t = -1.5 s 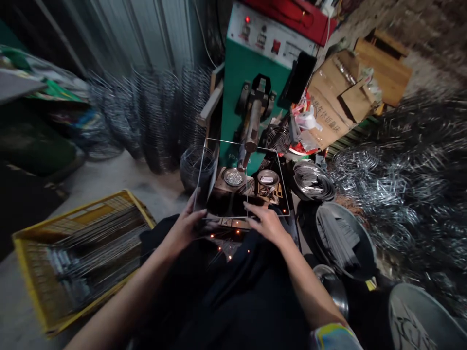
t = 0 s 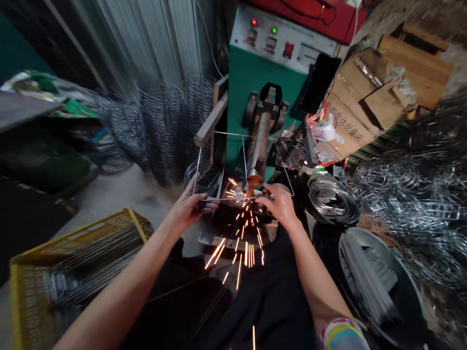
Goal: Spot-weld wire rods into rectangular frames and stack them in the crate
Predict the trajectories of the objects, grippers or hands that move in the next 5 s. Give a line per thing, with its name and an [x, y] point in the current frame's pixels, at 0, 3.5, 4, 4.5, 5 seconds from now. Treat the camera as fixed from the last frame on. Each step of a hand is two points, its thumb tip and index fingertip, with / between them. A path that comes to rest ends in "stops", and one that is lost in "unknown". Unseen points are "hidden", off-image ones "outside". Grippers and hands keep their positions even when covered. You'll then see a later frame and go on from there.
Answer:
rectangular wire frame: [244, 167] [247, 236] [249, 227] [242, 216] [238, 211]
small metal piece: hidden hidden [258, 226] [247, 218] [245, 212]
left hand: [208, 196]/[199, 175] [229, 249]/[224, 256] [231, 248]/[232, 252] [222, 247]/[226, 250] [221, 242]/[226, 245]
right hand: [260, 196]/[264, 182] [349, 279]/[352, 283] [263, 223]/[259, 232] [250, 215]/[247, 226] [250, 209]/[248, 218]

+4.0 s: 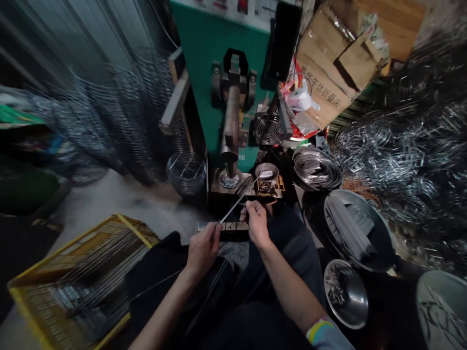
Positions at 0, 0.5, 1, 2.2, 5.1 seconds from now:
rectangular wire frame: [235, 206] [226, 197] [220, 193] [231, 181] hidden
small metal piece: [244, 204] [230, 198] [227, 193] [236, 180] hidden
left hand: [220, 227]/[222, 231] [210, 227]/[216, 230] [207, 223]/[214, 225] [214, 204]/[217, 210] unknown
right hand: [247, 200]/[246, 209] [233, 195]/[232, 205] [231, 189]/[231, 198] [238, 176]/[240, 188] [348, 240]/[352, 240]

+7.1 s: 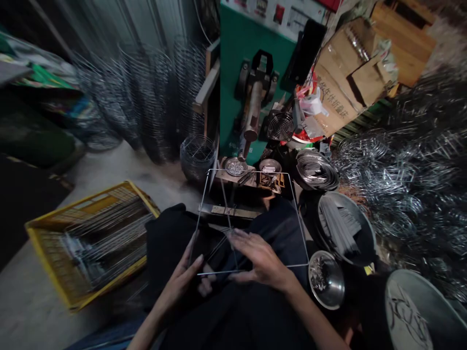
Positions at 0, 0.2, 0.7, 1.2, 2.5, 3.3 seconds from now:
rectangular wire frame: [250, 220] [245, 217] [243, 215] [243, 209] [242, 201] [239, 133]
straight wire rod: [229, 222] [260, 213] [246, 213] [247, 207] [247, 201] [241, 131]
left hand: [206, 255]/[194, 236] [201, 256]/[190, 236] [199, 258]/[185, 237] [202, 253]/[188, 232] [205, 240]/[192, 219] [209, 150]/[200, 138]
right hand: [236, 279]/[231, 236] [250, 259]/[252, 224] [247, 278]/[241, 233] [248, 270]/[243, 229] [247, 251]/[245, 218] [248, 163]/[251, 150]

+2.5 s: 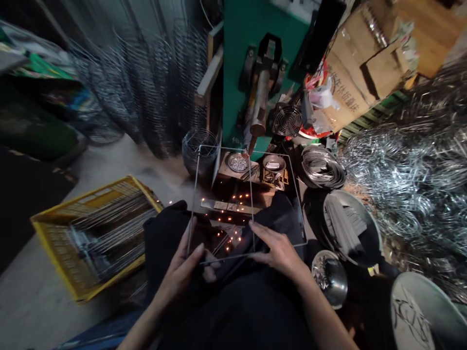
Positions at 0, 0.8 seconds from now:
rectangular wire frame: [246, 201] [243, 128]
straight wire rod: [252, 201] [245, 125]
left hand: [207, 243]/[194, 219] [211, 145]/[201, 132]
right hand: [251, 254]/[249, 219] [252, 160]/[255, 146]

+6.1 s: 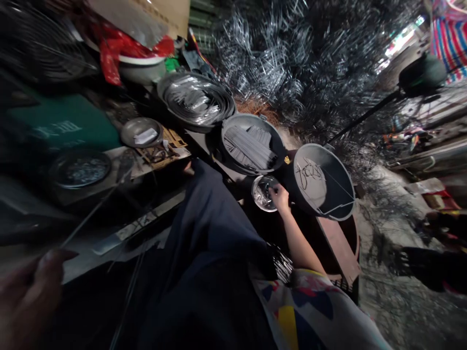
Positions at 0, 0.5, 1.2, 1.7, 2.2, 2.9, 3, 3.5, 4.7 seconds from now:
rectangular wire frame: hidden [46, 217] outside [20, 208] outside outside outside outside outside
small metal piece: [271, 190] [157, 194] [206, 189] [43, 212] [40, 206] outside outside outside outside
right hand: [271, 189]/[272, 190] [154, 191]/[157, 192] [210, 191]/[208, 193] [55, 216]/[73, 220] [38, 202]/[64, 208] outside outside outside outside

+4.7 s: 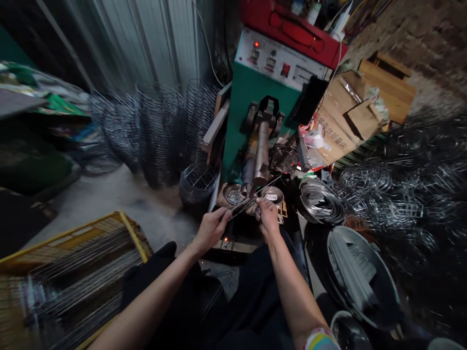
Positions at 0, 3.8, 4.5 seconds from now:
straight wire rod: hidden [365, 285] [271, 275]
right hand: [257, 198]/[258, 204] [361, 287]/[354, 282] outside/[268, 305]

